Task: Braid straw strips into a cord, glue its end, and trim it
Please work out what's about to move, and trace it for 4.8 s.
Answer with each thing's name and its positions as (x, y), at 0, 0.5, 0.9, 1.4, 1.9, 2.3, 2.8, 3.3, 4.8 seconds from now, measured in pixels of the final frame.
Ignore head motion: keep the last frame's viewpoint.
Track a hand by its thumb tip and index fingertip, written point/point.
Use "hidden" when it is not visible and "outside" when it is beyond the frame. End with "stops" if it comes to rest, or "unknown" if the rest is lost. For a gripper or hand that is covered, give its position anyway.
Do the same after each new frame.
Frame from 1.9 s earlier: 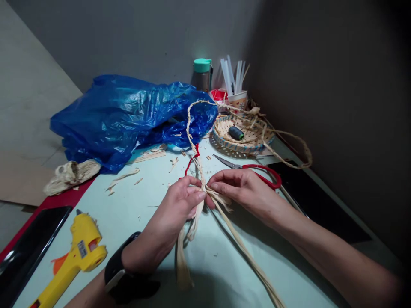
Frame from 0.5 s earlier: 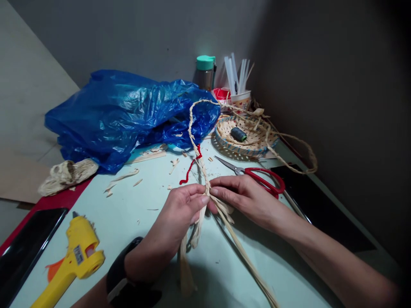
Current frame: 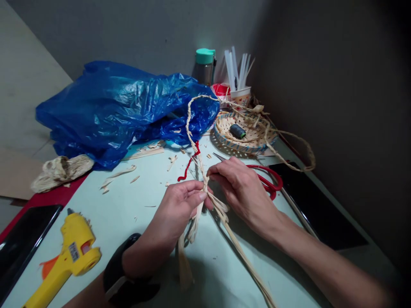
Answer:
braided straw cord: (198, 157) (199, 157) (198, 154) (197, 148) (196, 150) (195, 150) (196, 151) (195, 149) (196, 158)
red-handled scissors: (260, 175) (242, 168) (244, 173) (253, 186) (258, 227) (244, 227) (236, 225) (224, 216) (254, 175)
left hand: (211, 192)/(213, 202) (208, 188)/(213, 190) (211, 186)/(215, 184) (209, 182)/(216, 185) (207, 183)/(212, 184) (206, 181)/(213, 168) (208, 182)/(216, 170) (209, 183)/(219, 173) (210, 197)/(217, 187)
right hand: (217, 177)/(209, 181) (241, 169)/(241, 173) (257, 181)/(250, 179) (238, 201)/(235, 176) (255, 241)/(244, 219) (245, 231)/(235, 215) (238, 230)/(230, 230) (228, 217)/(221, 212) (208, 189)/(212, 208)

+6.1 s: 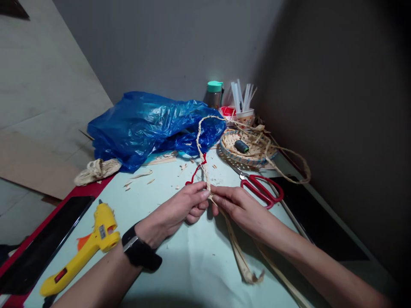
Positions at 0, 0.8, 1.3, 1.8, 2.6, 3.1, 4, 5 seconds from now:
left hand: (214, 195)/(212, 198) (211, 200)/(208, 209) (211, 203)/(213, 203) (205, 199)/(206, 209) (213, 198)/(215, 200) (219, 203)/(208, 204) (216, 196)/(205, 204) unknown
right hand: (212, 198)/(211, 211) (215, 223)/(211, 218) (206, 197)/(210, 211) (206, 200)/(214, 218) (205, 203)/(204, 220) (213, 206)/(213, 212) (212, 208)/(208, 198) (196, 117)/(197, 110)

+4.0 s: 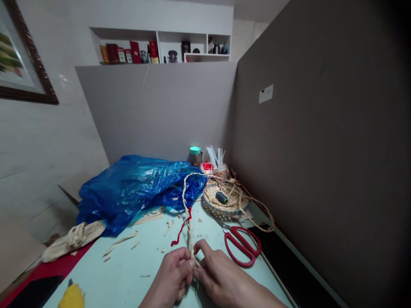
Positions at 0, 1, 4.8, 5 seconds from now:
wide dried corn husk: hidden hidden (155, 165) (162, 171)
right hand: (197, 270)/(194, 259) (182, 174)/(183, 169) (171, 165)/(172, 161) (178, 179)/(178, 175)

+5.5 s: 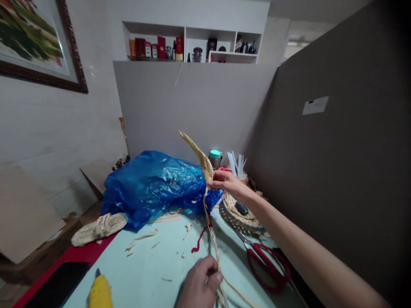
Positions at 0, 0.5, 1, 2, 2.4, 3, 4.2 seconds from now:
braided straw cord: (211, 228) (209, 219) (211, 220) (214, 230) (214, 231) (213, 231) (214, 237)
wide dried corn husk: (202, 158) (214, 242) (213, 243) (232, 251) (235, 263) (231, 261) (349, 213)
left hand: (224, 280)/(217, 280) (227, 270)/(223, 255) (229, 265)/(226, 263) (230, 280)/(232, 289) (232, 273)/(231, 280) (232, 280)/(231, 287) (231, 283)/(230, 292)
right hand: (205, 180)/(207, 183) (233, 287)/(239, 292) (239, 284)/(254, 296) (242, 276)/(232, 260) (242, 282)/(231, 269) (233, 290)/(231, 284) (363, 282)/(335, 270)

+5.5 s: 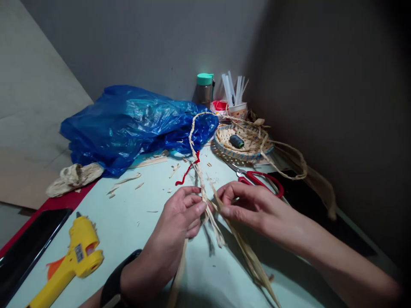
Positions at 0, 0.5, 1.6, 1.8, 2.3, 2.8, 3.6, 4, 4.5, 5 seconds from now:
braided straw cord: (197, 169) (198, 167) (199, 169) (199, 169) (198, 171) (198, 169) (196, 170) (198, 172) (200, 176) (203, 177)
narrow corn husk strip: (243, 244) (227, 211) (221, 208) (220, 207) (216, 211) (221, 236) (234, 297) (237, 295) (248, 296) (250, 255)
left hand: (213, 199)/(203, 191) (213, 201)/(207, 198) (215, 200)/(210, 202) (215, 200)/(211, 203) (211, 201)/(213, 211) (213, 200)/(218, 211) (213, 209)/(213, 203) (214, 211)/(206, 199) (212, 212)/(207, 204) (210, 207)/(206, 224)
right hand: (218, 210)/(226, 215) (225, 214)/(223, 210) (220, 211)/(228, 223) (219, 210)/(228, 221) (217, 211)/(225, 224) (218, 218)/(214, 225) (201, 206)/(205, 217) (209, 207)/(217, 223) (209, 210)/(223, 229) (214, 208)/(219, 222)

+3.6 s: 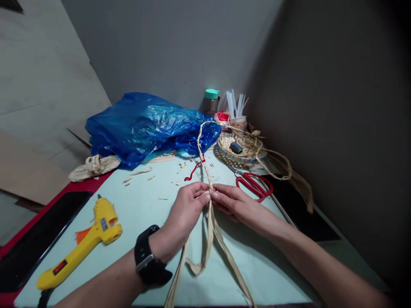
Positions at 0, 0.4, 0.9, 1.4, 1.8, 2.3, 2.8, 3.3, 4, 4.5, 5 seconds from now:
narrow corn husk strip: (230, 257) (232, 255) (240, 258) (243, 230) (242, 232) (230, 221) (220, 211) (223, 214) (221, 216) (219, 217) (236, 195)
left hand: (216, 195)/(216, 191) (217, 196)/(210, 187) (214, 199)/(211, 193) (213, 194)/(210, 207) (218, 195)/(215, 199) (217, 191)/(214, 195) (215, 190)/(214, 194) (215, 190)/(215, 194) (216, 194)/(216, 196) (214, 190)/(215, 191) (213, 188)/(215, 191)
right hand: (207, 191)/(209, 203) (213, 193)/(218, 207) (213, 196)/(222, 213) (217, 194)/(220, 206) (216, 195)/(224, 214) (218, 198)/(218, 203) (221, 200)/(222, 202) (226, 193)/(222, 202) (217, 211)/(209, 218) (222, 221)/(218, 218) (247, 204)/(237, 211)

